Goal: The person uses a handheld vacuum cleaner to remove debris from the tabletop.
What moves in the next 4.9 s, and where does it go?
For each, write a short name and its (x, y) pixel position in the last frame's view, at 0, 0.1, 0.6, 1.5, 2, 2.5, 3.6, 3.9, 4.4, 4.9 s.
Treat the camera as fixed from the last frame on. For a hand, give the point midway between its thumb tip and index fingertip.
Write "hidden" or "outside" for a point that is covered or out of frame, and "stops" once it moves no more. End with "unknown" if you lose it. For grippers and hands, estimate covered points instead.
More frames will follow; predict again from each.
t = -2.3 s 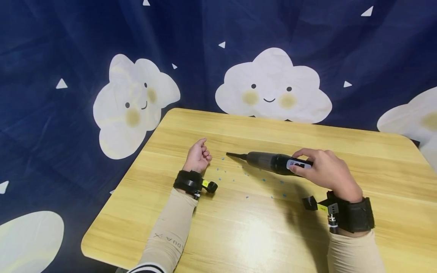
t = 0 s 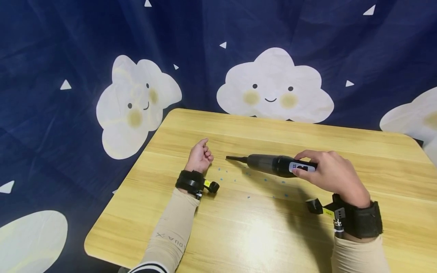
black handheld vacuum cleaner: (276, 165) (276, 165) (276, 166) (271, 173) (270, 174) (270, 174) (271, 171) (273, 171) (276, 173) (283, 171)
left hand: (204, 142) (204, 142) (204, 142) (203, 143) (203, 143) (204, 143) (205, 143) (214, 145) (222, 148) (220, 146)
right hand: (293, 166) (293, 166) (294, 167) (291, 172) (290, 173) (289, 173) (290, 171) (293, 172) (298, 174) (306, 174)

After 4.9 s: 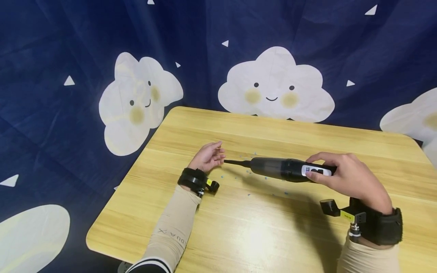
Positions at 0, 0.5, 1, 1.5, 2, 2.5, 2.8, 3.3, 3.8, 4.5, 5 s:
black handheld vacuum cleaner: (283, 169) (285, 170) (284, 174) (283, 175) (279, 177) (277, 178) (276, 178) (277, 178) (285, 175) (295, 176) (298, 178)
left hand: (221, 144) (221, 150) (219, 153) stops
right hand: (307, 172) (308, 173) (305, 176) (304, 177) (299, 178) (297, 178) (295, 178) (298, 178) (308, 178) (319, 179) (322, 180)

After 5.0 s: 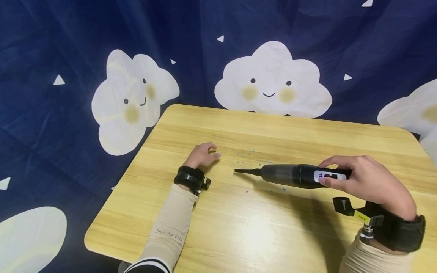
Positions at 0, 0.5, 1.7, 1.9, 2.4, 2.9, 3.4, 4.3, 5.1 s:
black handheld vacuum cleaner: (296, 175) (295, 177) (294, 179) (294, 180) (295, 180) (295, 179) (301, 181) (319, 191) (316, 193)
right hand: (319, 177) (319, 178) (316, 179) (316, 180) (316, 182) (317, 181) (327, 184) (347, 191) (342, 191)

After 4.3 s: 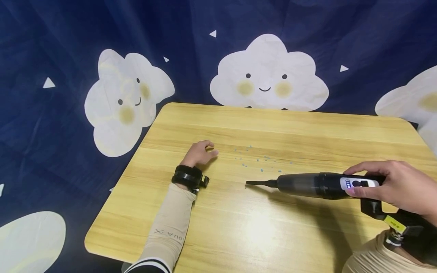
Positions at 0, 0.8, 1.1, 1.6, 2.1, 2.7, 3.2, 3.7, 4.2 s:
black handheld vacuum cleaner: (317, 185) (314, 187) (311, 187) (308, 181) (318, 172) (327, 170) (329, 173) (331, 176) (331, 177)
right hand: (346, 184) (341, 185) (338, 185) (335, 182) (348, 173) (359, 171) (359, 174) (360, 176) (361, 178)

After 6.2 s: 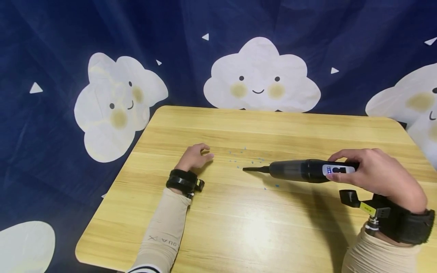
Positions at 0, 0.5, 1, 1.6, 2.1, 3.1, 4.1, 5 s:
black handheld vacuum cleaner: (304, 171) (304, 171) (303, 170) (300, 170) (298, 170) (297, 167) (294, 164) (293, 163)
right hand: (328, 171) (329, 172) (327, 171) (324, 170) (323, 170) (319, 169) (316, 166) (315, 164)

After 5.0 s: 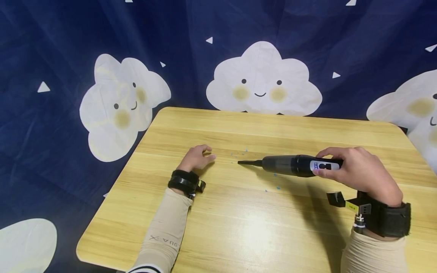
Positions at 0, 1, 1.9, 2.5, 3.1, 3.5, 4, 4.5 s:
black handheld vacuum cleaner: (294, 165) (289, 164) (286, 165) (284, 164) (282, 159) stops
right hand: (316, 166) (311, 165) (308, 166) (306, 164) (305, 161) stops

